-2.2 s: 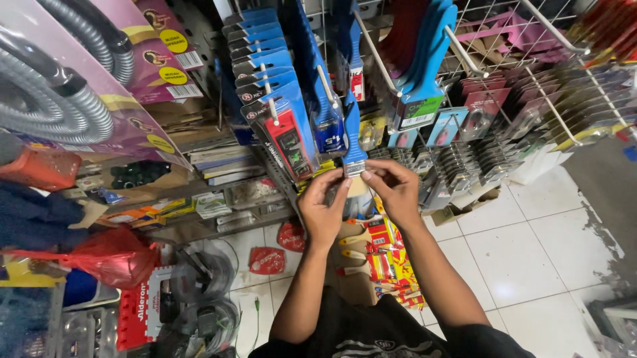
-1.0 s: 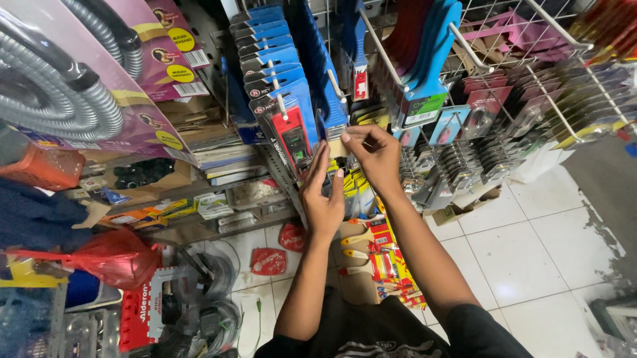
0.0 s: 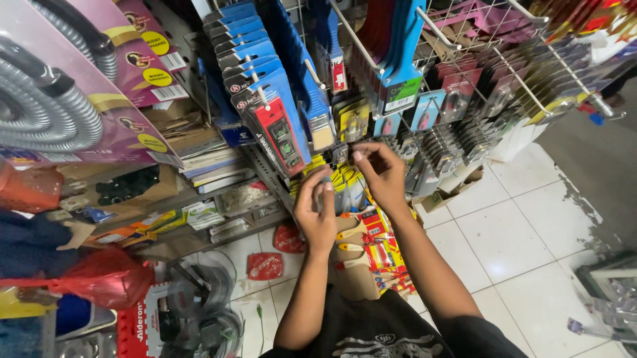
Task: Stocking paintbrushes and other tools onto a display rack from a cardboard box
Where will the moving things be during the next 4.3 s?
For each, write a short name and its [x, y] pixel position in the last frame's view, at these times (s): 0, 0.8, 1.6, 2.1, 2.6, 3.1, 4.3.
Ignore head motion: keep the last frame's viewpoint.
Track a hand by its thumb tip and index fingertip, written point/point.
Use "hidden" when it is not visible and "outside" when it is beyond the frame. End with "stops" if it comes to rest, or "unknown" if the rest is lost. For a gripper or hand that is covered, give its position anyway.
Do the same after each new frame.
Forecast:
left hand: [330, 181]/[329, 168] [376, 218]/[379, 209] [453, 220]/[450, 208] [494, 224]/[487, 212] [500, 208]/[493, 197] [582, 160]/[577, 150] [624, 59]/[624, 51]
right hand: [354, 155]/[354, 147] [402, 214]/[402, 207] [489, 209]/[484, 203] [528, 207]/[520, 200] [540, 197]/[532, 190] [633, 143]/[624, 137] outside

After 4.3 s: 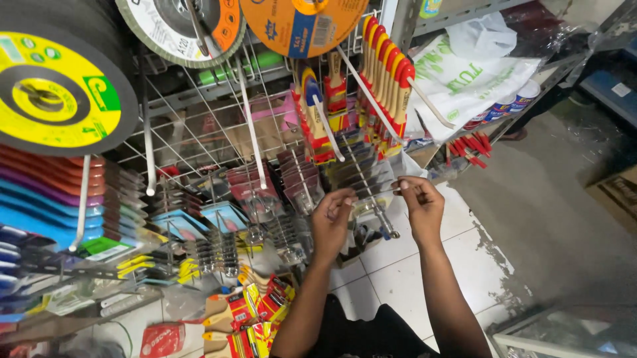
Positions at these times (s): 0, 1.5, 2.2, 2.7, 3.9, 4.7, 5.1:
wooden paintbrush with red tip: [401, 104] [399, 108] [403, 114] [418, 139] [427, 160] [434, 172] [435, 169]
left hand: [349, 199]/[350, 189] [383, 146]/[373, 131] [395, 153]/[389, 142] [396, 159]/[396, 150] [414, 199]/[410, 181] [427, 211]/[424, 187] [428, 204]/[424, 185]
right hand: [402, 183]/[399, 177] [394, 147]/[398, 131] [401, 154]/[402, 143] [404, 161]/[409, 152] [416, 195]/[413, 181] [436, 213]/[431, 195] [433, 206]/[428, 190]

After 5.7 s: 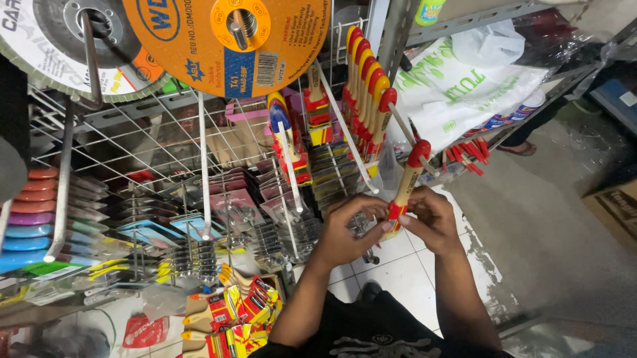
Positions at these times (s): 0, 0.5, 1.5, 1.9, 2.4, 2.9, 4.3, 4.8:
wooden paintbrush with red tip: [405, 189] [387, 142] [382, 131] stops
wooden paintbrush with navy tip: [287, 147] [287, 147] [287, 147] [287, 147] [288, 159] [299, 190] [312, 238] [360, 228]
left hand: [390, 222]/[389, 206] [365, 186]/[365, 170] [322, 192]/[322, 182] [283, 186]/[271, 170] [290, 196]/[280, 183] [299, 214]/[290, 203] [307, 275]/[300, 255] [346, 265]/[342, 252]
right hand: [402, 219]/[401, 205] [384, 172]/[388, 165] [384, 181]/[390, 181] [319, 177]/[319, 163] [310, 194]/[309, 177] [310, 212]/[310, 196] [321, 274]/[331, 249] [369, 257]/[367, 241]

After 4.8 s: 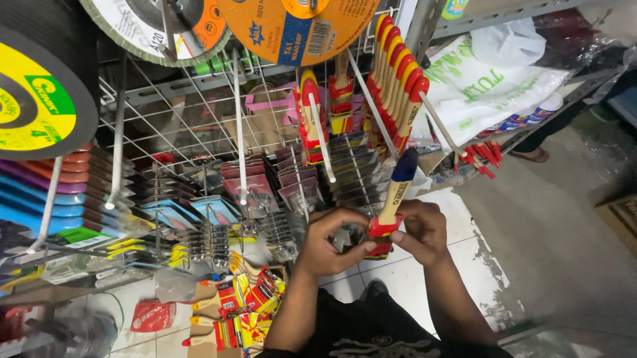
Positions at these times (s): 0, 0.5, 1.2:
wooden paintbrush with navy tip: [391, 204] [393, 196] [363, 133]
left hand: [374, 241]/[371, 228] [382, 239]/[375, 226] [350, 171]/[347, 155]
right hand: [394, 237]/[392, 222] [401, 229]/[399, 221] [369, 161]/[379, 152]

